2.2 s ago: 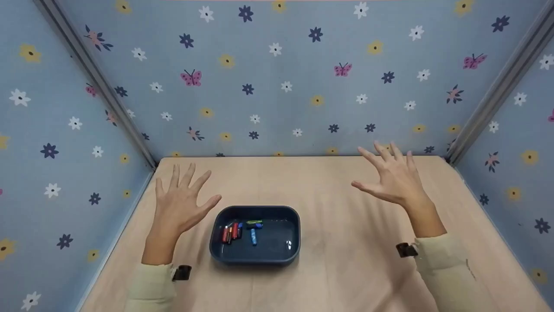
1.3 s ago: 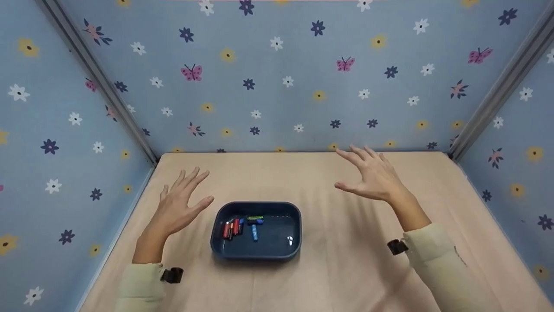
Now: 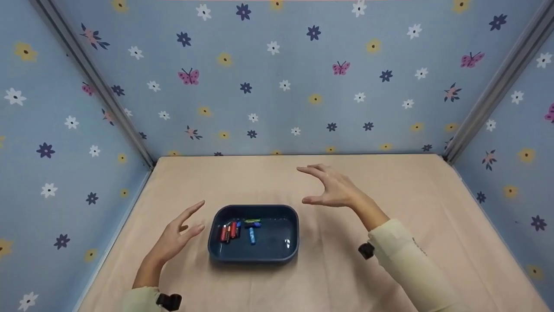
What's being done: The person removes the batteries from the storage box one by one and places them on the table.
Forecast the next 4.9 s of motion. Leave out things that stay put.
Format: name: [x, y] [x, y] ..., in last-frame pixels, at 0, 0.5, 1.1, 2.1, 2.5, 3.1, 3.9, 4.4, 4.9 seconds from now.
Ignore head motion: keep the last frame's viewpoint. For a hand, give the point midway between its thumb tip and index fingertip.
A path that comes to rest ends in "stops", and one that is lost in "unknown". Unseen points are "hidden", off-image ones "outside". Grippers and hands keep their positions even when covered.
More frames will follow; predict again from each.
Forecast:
left hand: [199, 209] [205, 218] [207, 223] stops
right hand: [294, 181] [285, 191] [276, 196] [261, 207] [258, 211] [248, 223] [244, 227] stops

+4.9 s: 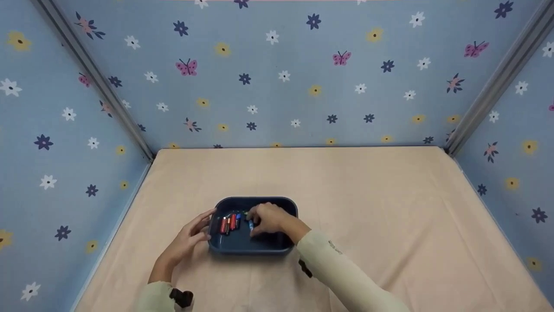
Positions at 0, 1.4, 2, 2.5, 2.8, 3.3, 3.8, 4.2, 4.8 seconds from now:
light blue battery: [251, 227] [252, 229] [252, 230] [252, 228] [252, 228] [255, 225] [263, 222] [270, 216] [286, 212]
right hand: [242, 223] [246, 227] [246, 228] [246, 225] [246, 225] [248, 222] [256, 218] [263, 213] [279, 209]

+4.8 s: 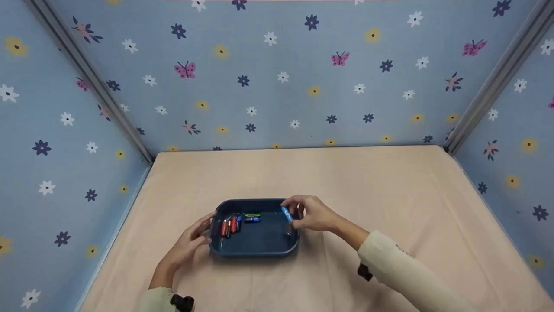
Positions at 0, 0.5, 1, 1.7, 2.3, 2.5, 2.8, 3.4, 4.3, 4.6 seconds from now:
light blue battery: [287, 214] [308, 214] [319, 209] [322, 217] stops
right hand: [280, 211] [302, 211] [312, 207] [315, 215] [316, 215] [315, 214] [315, 207] [313, 196] [289, 190] [278, 192]

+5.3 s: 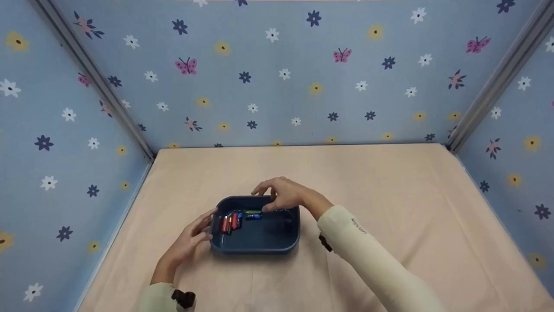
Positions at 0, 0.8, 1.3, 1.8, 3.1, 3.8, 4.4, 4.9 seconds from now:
black and blue battery: [254, 217] [254, 217] [254, 217] [255, 219] [264, 222] [264, 224] [262, 221] [259, 212]
right hand: [252, 198] [246, 211] [247, 215] [247, 220] [255, 220] [257, 220] [252, 217] [251, 208]

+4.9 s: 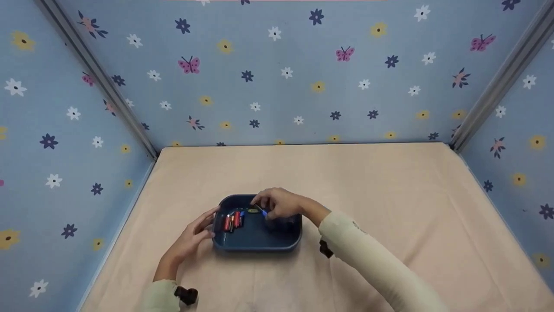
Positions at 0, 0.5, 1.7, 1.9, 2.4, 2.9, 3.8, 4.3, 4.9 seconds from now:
black and blue battery: [261, 211] [265, 207] [305, 199] [314, 203] [328, 212] stops
right hand: [253, 207] [257, 203] [296, 196] [306, 200] [321, 208] [324, 212] [322, 212] [322, 211] [323, 203]

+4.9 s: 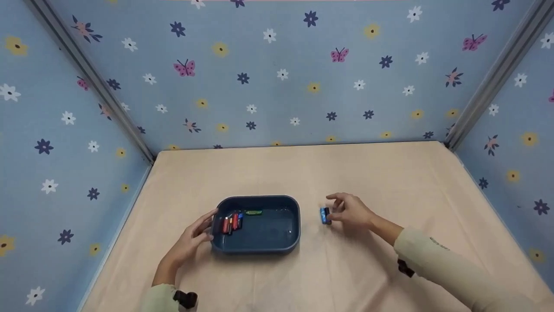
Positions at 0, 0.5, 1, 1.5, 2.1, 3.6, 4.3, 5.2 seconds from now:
green battery: [254, 212] [254, 212] [254, 212] [254, 212] [254, 212] [254, 212] [259, 220] [268, 222]
right hand: [321, 203] [321, 188] [307, 185] [289, 184] [267, 189] [246, 214] [247, 220] [263, 221]

